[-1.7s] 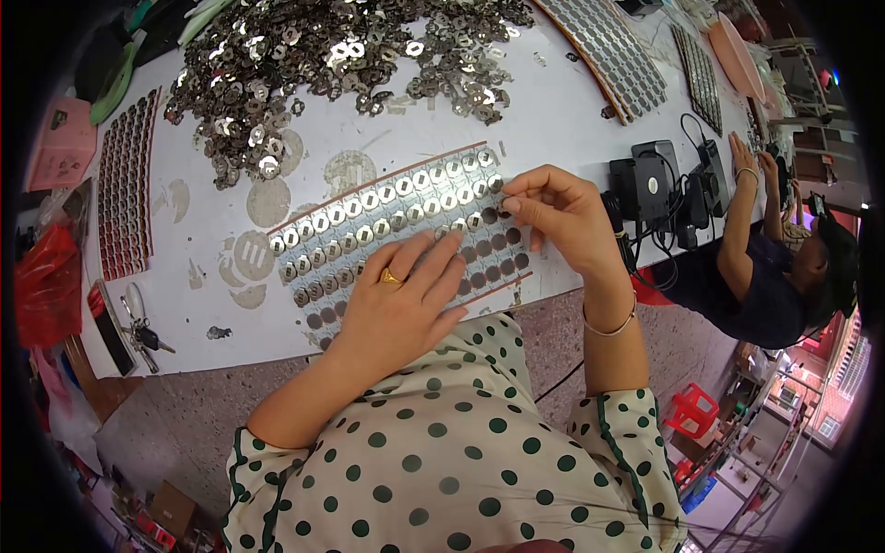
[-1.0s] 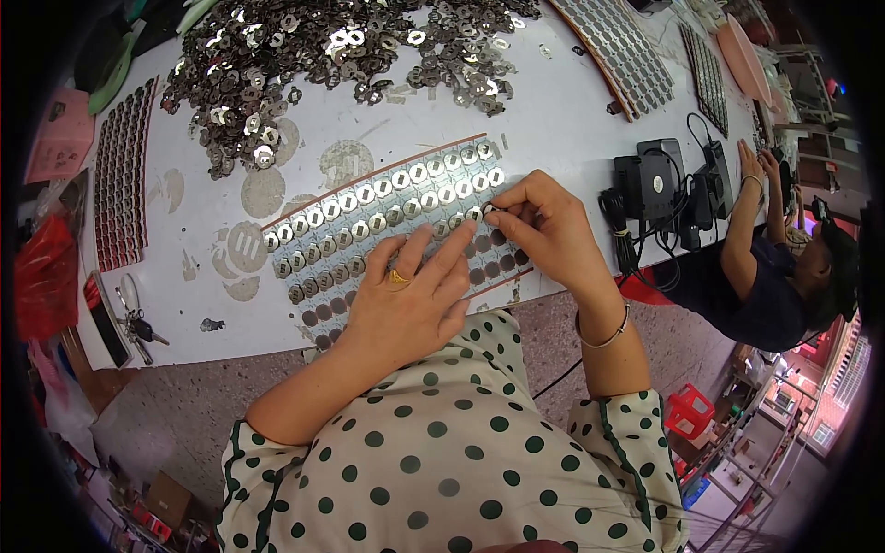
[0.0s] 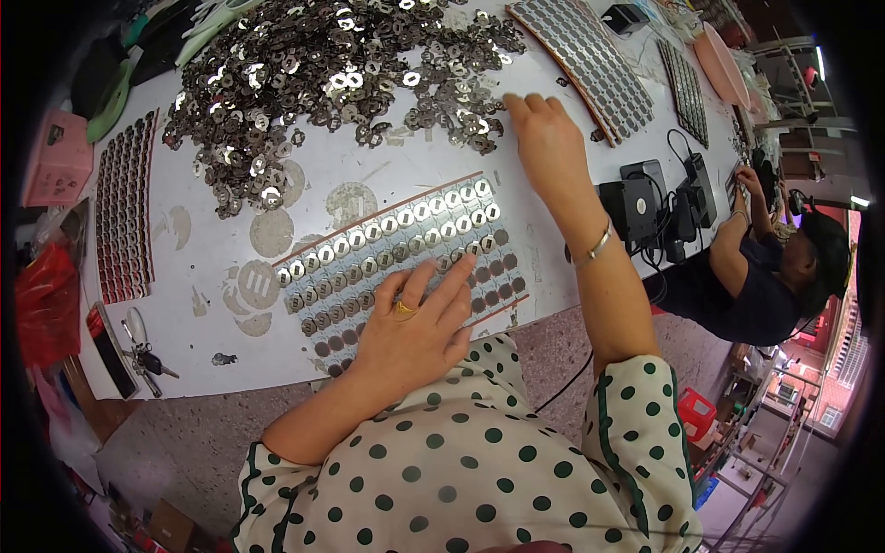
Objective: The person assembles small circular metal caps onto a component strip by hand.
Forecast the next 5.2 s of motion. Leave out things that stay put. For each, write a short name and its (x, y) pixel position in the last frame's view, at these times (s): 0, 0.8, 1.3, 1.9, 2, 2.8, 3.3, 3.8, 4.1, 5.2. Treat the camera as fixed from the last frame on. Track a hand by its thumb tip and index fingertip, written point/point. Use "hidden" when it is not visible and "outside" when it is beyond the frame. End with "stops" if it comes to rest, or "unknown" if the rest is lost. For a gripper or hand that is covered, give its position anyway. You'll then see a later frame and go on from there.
component strip with rows of discs: (398, 270) (398, 270) (398, 270) (398, 270) (398, 270) (398, 270) (398, 270) (398, 270) (432, 257) (434, 257)
small round metal cap: (503, 105) (468, 273) (502, 234) (502, 236) (499, 238) (526, 215) stops
small round metal cap: (597, 135) (597, 135) (597, 135) (597, 135) (597, 135) (597, 135) (597, 135) (597, 135) (529, 146) (369, 299)
left hand: (462, 329)/(457, 297) (460, 294)/(451, 275) (457, 335)/(455, 289) stops
right hand: (527, 122)/(512, 92) (480, 267)/(471, 242) (505, 236)/(502, 225) (506, 246)/(509, 234) (503, 248)/(506, 236) (531, 137)/(559, 114) (539, 108)/(555, 84) (562, 142)/(560, 115) (536, 149)/(532, 123) (379, 310)/(370, 284)

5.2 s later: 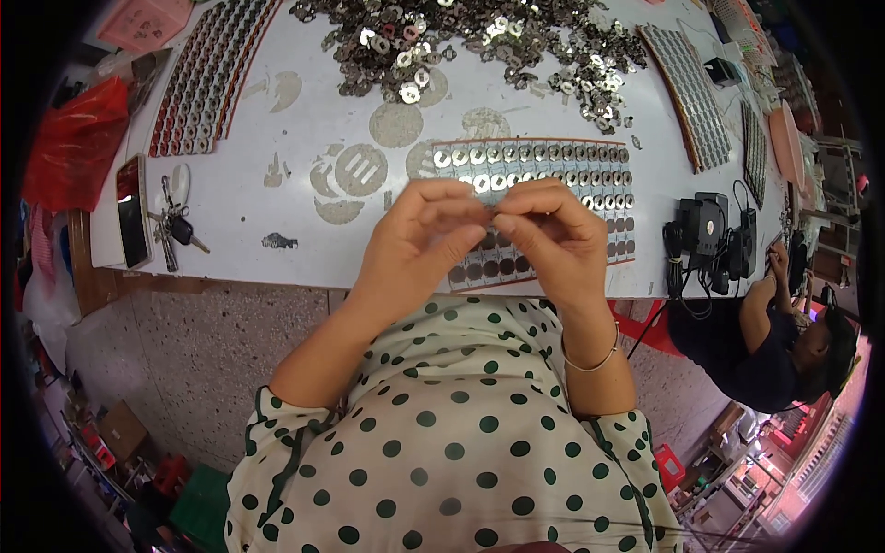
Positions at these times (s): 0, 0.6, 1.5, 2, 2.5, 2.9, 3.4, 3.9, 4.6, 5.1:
small round metal cap: (492, 216) (449, 245) (460, 240) stops
small round metal cap: hidden (560, 198) (560, 198) (553, 198) (563, 196) (568, 194) (549, 227) (503, 234) (489, 240) (487, 239)
left hand: (468, 233)/(468, 202) (463, 303)/(453, 209) (462, 300)/(449, 216) (474, 302)/(450, 249) (470, 306)/(455, 247) (475, 303)/(462, 244) (494, 265)/(494, 226) (487, 264)/(483, 239) (480, 297)/(469, 250) (474, 295)/(483, 251)
right hand: (494, 232)/(500, 200) (465, 256)/(463, 240) (518, 240)/(516, 219) (554, 210)/(553, 183) (568, 211)/(571, 190) (567, 209)/(571, 186) (547, 232)/(559, 197) (517, 245)/(508, 226) (495, 250)/(502, 235) (471, 138)/(468, 123)

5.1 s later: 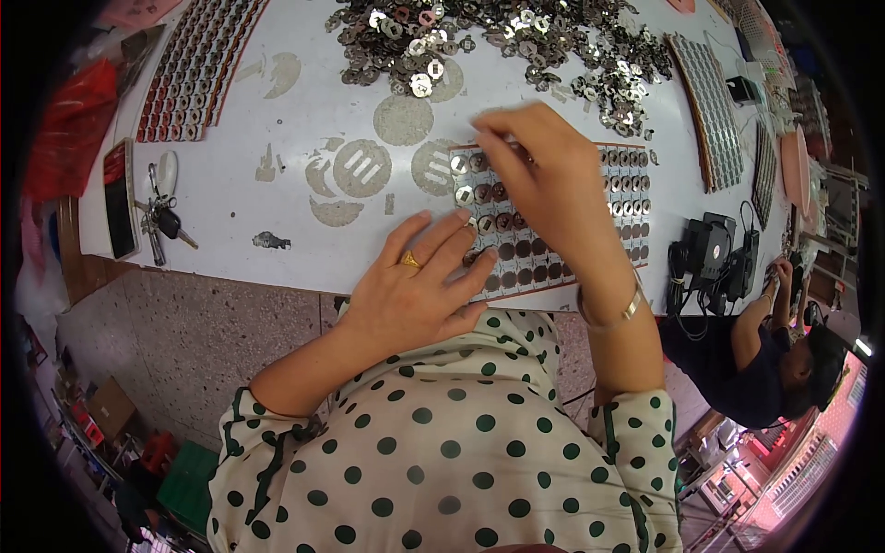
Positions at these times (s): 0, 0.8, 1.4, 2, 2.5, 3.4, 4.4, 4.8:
small round metal cap: hidden (494, 210) (512, 244) (515, 260) (534, 242) (500, 246) hidden hidden
small round metal cap: hidden hidden hidden hidden hidden hidden (508, 151) (509, 226)
left hand: (473, 302)/(486, 260) (475, 210)/(485, 194) (488, 257)/(487, 240) (497, 277)/(492, 264) (475, 301)/(486, 260) (479, 299)/(480, 261) (494, 254)/(485, 210) (494, 236)/(489, 223)
right hand: (486, 141)/(483, 124) (498, 209)/(478, 185) (520, 259)/(518, 205) (527, 260)/(532, 214) (537, 241)/(534, 226) (503, 260)/(514, 248) (533, 146)/(521, 115) (521, 231)/(508, 199)

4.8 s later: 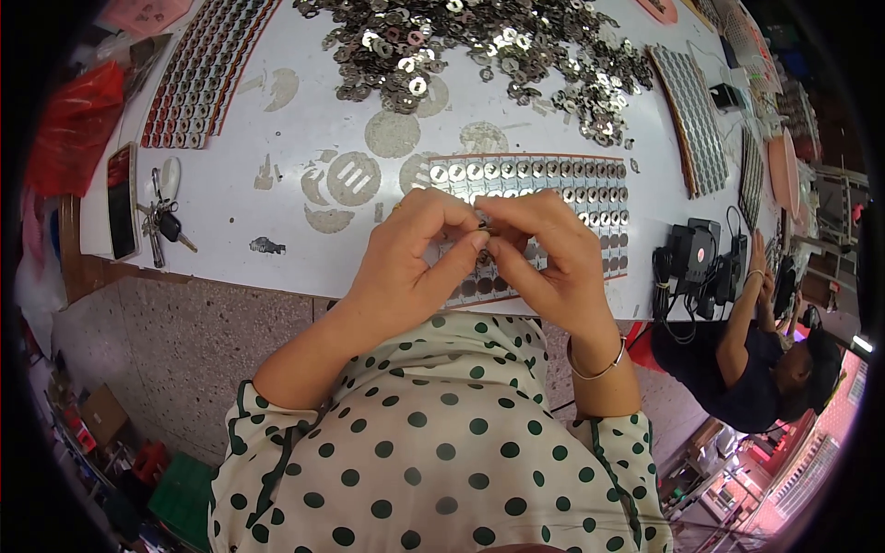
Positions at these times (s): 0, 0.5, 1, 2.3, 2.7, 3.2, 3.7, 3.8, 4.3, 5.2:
small round metal cap: (488, 231) (514, 253) (498, 254) (491, 256) (491, 256) (491, 256) (491, 256) (491, 256) hidden hidden
small round metal cap: hidden hidden hidden (516, 128) (533, 204) (525, 253) (505, 256) (504, 256) (505, 257) hidden
small round metal cap: hidden hidden hidden (501, 118) (501, 118) (501, 118) (501, 118) (501, 118) (501, 118) (557, 217)
left hand: (475, 241)/(471, 229) (466, 307)/(478, 288) (465, 307)/(479, 288) (467, 309)/(483, 286) (476, 306)/(484, 284) (474, 305)/(481, 286) (473, 304)/(481, 287) (473, 302)/(479, 288) (475, 300)/(481, 289) (480, 304)/(494, 283)
right hand: (501, 236)/(487, 205) (520, 255)/(518, 241) (501, 264)/(504, 248) (522, 136)/(524, 123) (537, 220)/(537, 195) (535, 256)/(537, 233) (512, 264)/(515, 250) (511, 264)/(514, 251) (511, 270)/(515, 255) (550, 224)/(544, 199)

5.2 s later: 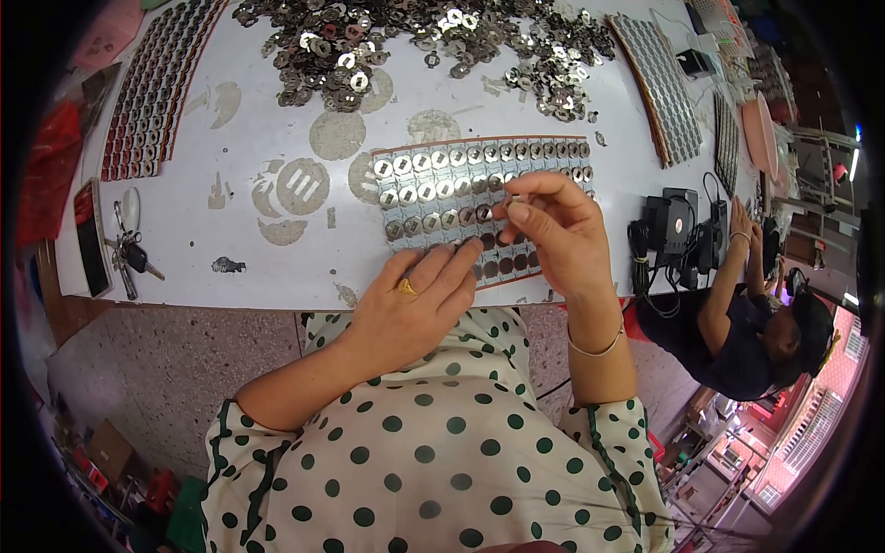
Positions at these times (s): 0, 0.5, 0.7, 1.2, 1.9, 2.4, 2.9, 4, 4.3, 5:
small round metal cap: (517, 202) (483, 240) (485, 239) (485, 241) hidden hidden hidden hidden hidden hidden
small round metal cap: hidden hidden hidden hidden (511, 123) (492, 119) (526, 119) (491, 249) stops
right hand: (511, 209)/(504, 184) (487, 249)/(487, 233) (487, 248)/(489, 236) (486, 254)/(497, 241) (549, 144)/(531, 117) (505, 127)/(494, 109) (544, 115)/(535, 108) (501, 260)/(500, 246) (502, 259)/(502, 245) (504, 261)/(515, 249)

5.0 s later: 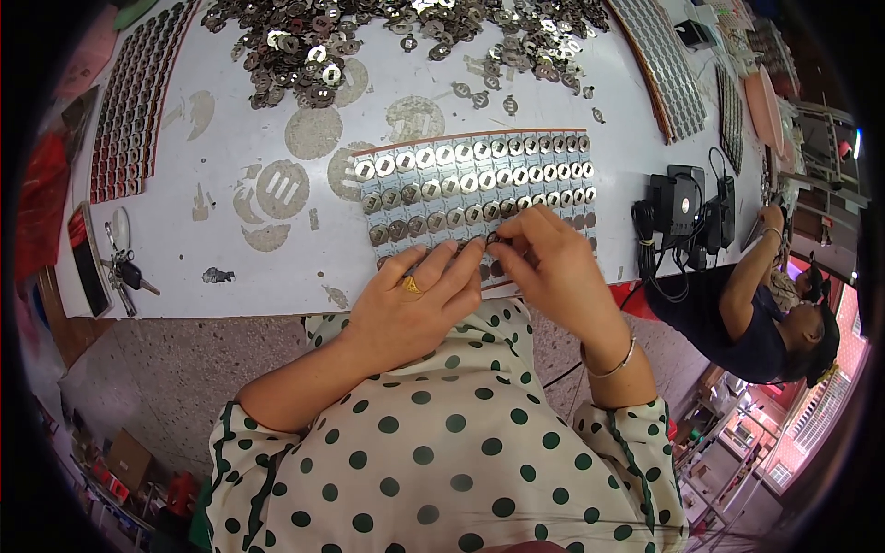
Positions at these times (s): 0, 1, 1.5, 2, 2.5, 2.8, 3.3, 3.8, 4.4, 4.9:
small round metal cap: (510, 105) (509, 232) (510, 231) (508, 233) hidden hidden hidden hidden hidden hidden
small round metal cap: (597, 115) (597, 115) (597, 115) (597, 115) (597, 115) (586, 116) (601, 131) (593, 139) (514, 226) (516, 230)
left hand: (457, 292)/(463, 280) (462, 293)/(471, 272) (462, 290)/(473, 270) (463, 291)/(474, 274) (475, 295)/(495, 268) (467, 295)/(487, 267) (493, 276)/(512, 250) (495, 269)/(516, 235) (497, 236)/(500, 220) (468, 282)/(484, 263)
right hand: (501, 250)/(511, 236) (512, 237)/(513, 218) (505, 242)/(515, 225) (523, 267)/(513, 233) (609, 144)/(614, 109) (590, 117)/(593, 111) (610, 140)/(614, 124) (588, 150)/(588, 131) (520, 230)/(516, 212) (522, 231)/(520, 225)

